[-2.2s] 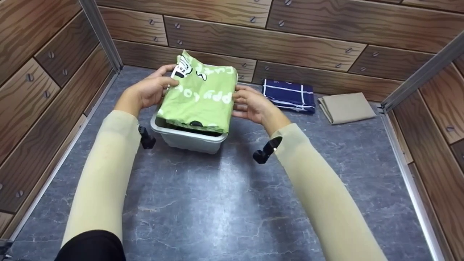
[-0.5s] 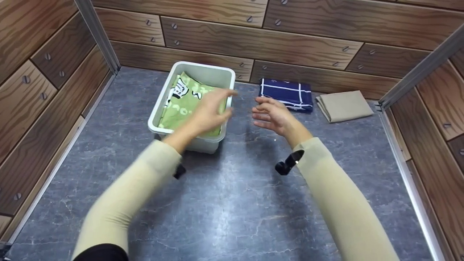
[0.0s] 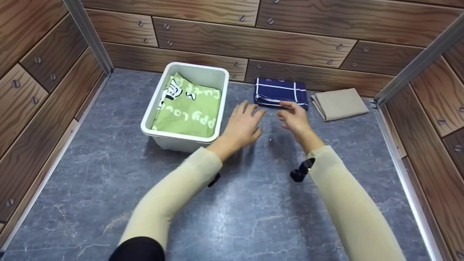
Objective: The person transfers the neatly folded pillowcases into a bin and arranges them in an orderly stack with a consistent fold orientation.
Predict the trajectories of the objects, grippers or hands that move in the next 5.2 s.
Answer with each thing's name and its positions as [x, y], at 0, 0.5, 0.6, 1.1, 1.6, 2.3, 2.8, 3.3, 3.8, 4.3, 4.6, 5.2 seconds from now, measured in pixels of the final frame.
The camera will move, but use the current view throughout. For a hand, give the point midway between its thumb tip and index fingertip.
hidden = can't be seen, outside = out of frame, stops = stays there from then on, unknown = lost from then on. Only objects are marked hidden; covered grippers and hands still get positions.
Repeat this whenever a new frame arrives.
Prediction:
navy pillowcase with white stripes: [281, 94] [281, 94] [281, 94] [281, 94] [281, 93] [277, 103] [273, 111] [272, 116] [272, 120] [270, 124] [269, 127] [269, 130]
right hand: [284, 112] [293, 116] [292, 118] [288, 119] [291, 116] [293, 127] [291, 126] [279, 138] [278, 141] [278, 148] [279, 148] [279, 154]

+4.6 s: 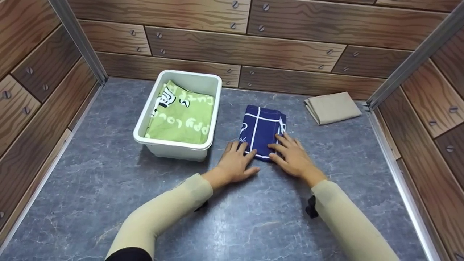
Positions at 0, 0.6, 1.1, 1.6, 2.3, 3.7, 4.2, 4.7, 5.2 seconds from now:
navy pillowcase with white stripes: [262, 132] [263, 135] [262, 139] [263, 139] [263, 139] [265, 144] stops
right hand: [274, 153] [274, 159] [278, 155] [291, 140] [297, 133] [286, 142] [287, 143] stops

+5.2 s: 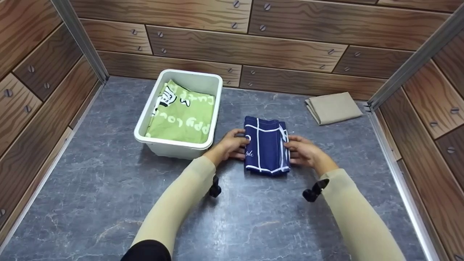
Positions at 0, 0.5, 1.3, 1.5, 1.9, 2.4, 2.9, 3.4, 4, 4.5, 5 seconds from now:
navy pillowcase with white stripes: [267, 145] [269, 143] [272, 139] [274, 139] [274, 136] [275, 132] [274, 127] [269, 123] [266, 119] [259, 113] [251, 110]
left hand: [254, 141] [256, 139] [258, 134] [260, 133] [260, 131] [261, 126] [260, 121] [255, 117] [250, 111] [242, 107] [232, 106]
right hand: [289, 145] [292, 145] [296, 140] [298, 139] [298, 137] [300, 133] [299, 129] [296, 125] [292, 121] [287, 116] [280, 112]

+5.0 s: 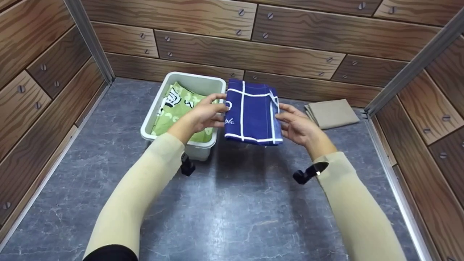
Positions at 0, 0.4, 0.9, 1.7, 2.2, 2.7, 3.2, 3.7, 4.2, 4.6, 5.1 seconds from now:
navy pillowcase with white stripes: [253, 112] [243, 110] [232, 109] [216, 106] [207, 106] [195, 104] [194, 102] [193, 103] [191, 102] [193, 116] [193, 116]
left hand: [235, 108] [227, 106] [216, 105] [202, 103] [194, 102] [183, 100] [180, 98] [180, 97] [179, 97] [175, 93] [186, 97]
right hand: [281, 115] [272, 113] [261, 112] [247, 108] [238, 108] [227, 106] [224, 105] [223, 106] [222, 105] [226, 103] [235, 109]

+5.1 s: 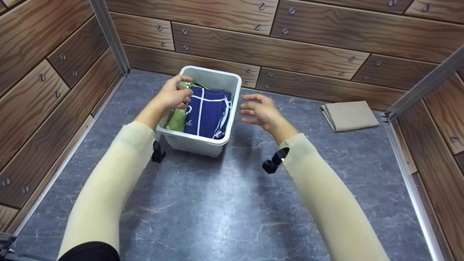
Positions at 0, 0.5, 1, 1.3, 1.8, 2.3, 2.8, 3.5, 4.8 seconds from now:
beige pillowcase: [350, 116] [350, 116] [350, 116] [350, 116] [351, 114] [348, 114] [340, 118] [332, 121] [309, 132]
left hand: [201, 92] [250, 108] [304, 140] [314, 145] [328, 148] [335, 144] [331, 143] [325, 145] [307, 159]
right hand: [250, 107] [287, 118] [325, 130] [334, 132] [338, 133] [338, 134] [337, 141] [334, 142] [319, 150]

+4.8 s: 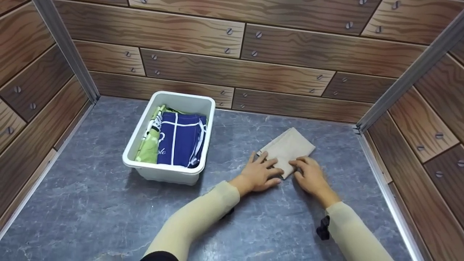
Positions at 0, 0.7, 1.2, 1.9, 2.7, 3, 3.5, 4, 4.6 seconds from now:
beige pillowcase: [286, 152] [285, 154] [283, 156] [279, 158] [275, 158] [272, 160] [272, 161] [272, 162] [271, 165]
left hand: [287, 178] [282, 176] [277, 176] [273, 172] [275, 177] [274, 181] [272, 172] [271, 173] [267, 170]
right hand: [298, 168] [293, 168] [292, 174] [283, 175] [284, 174] [282, 174] [278, 179] [275, 180] [272, 181]

